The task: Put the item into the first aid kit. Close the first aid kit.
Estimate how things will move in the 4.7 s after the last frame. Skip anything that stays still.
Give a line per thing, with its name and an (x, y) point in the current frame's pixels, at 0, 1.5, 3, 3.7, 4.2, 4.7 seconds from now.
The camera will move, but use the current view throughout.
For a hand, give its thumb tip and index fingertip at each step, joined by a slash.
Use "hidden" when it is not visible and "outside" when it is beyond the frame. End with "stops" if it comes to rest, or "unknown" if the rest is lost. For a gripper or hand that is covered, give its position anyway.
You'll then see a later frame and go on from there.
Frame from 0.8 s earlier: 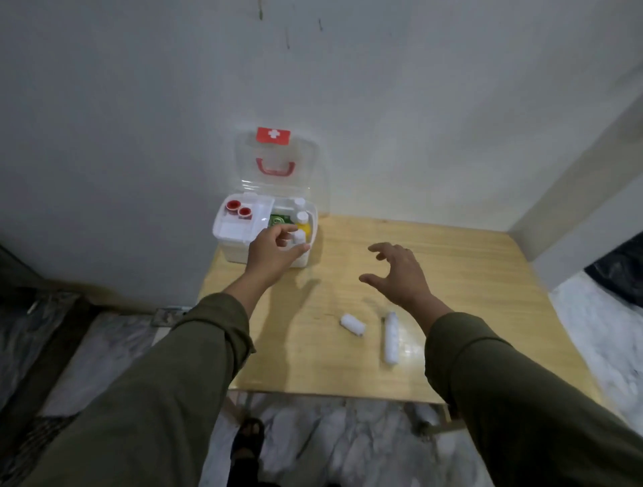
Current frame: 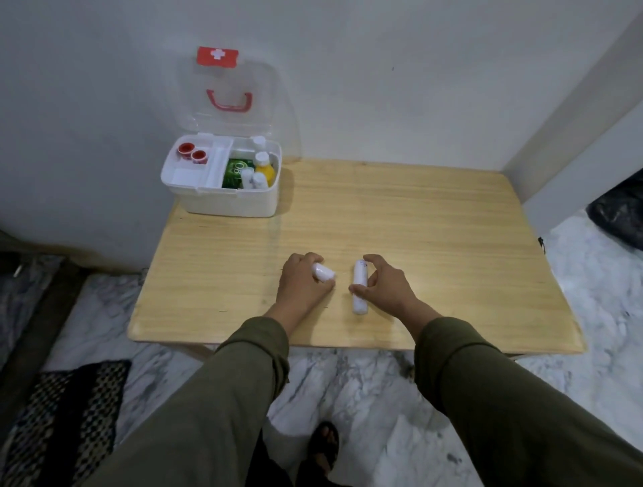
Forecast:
short white bandage roll: (323, 271) (161, 156) (169, 162) hidden hidden hidden
long white bandage roll: (360, 286) (219, 158) (226, 166) stops
first aid kit with clear lid and red handle: (225, 161) (225, 161) (205, 153) (216, 168) (228, 165) (234, 153)
left hand: (334, 278)/(321, 257) (180, 179)/(184, 138) (154, 101)/(165, 92) (194, 178)/(179, 142) (208, 184)/(195, 134) (216, 168)/(203, 117)
right hand: (349, 286)/(364, 256) (204, 154)/(225, 129) (197, 111)/(220, 95) (213, 188)/(225, 153) (218, 186)/(230, 141) (227, 173)/(235, 125)

